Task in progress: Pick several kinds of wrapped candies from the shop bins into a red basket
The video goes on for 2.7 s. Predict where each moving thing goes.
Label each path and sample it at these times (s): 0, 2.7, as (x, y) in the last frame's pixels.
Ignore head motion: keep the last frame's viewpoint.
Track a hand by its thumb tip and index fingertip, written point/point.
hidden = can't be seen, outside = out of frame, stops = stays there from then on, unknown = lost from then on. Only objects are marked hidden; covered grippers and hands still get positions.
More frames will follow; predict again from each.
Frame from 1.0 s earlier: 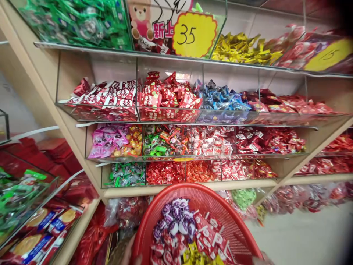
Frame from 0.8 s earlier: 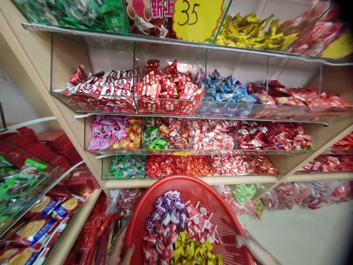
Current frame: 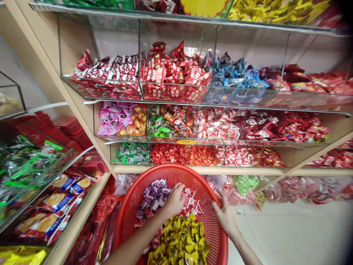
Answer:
right hand: (213, 200)/(216, 190) (192, 190)/(186, 180)

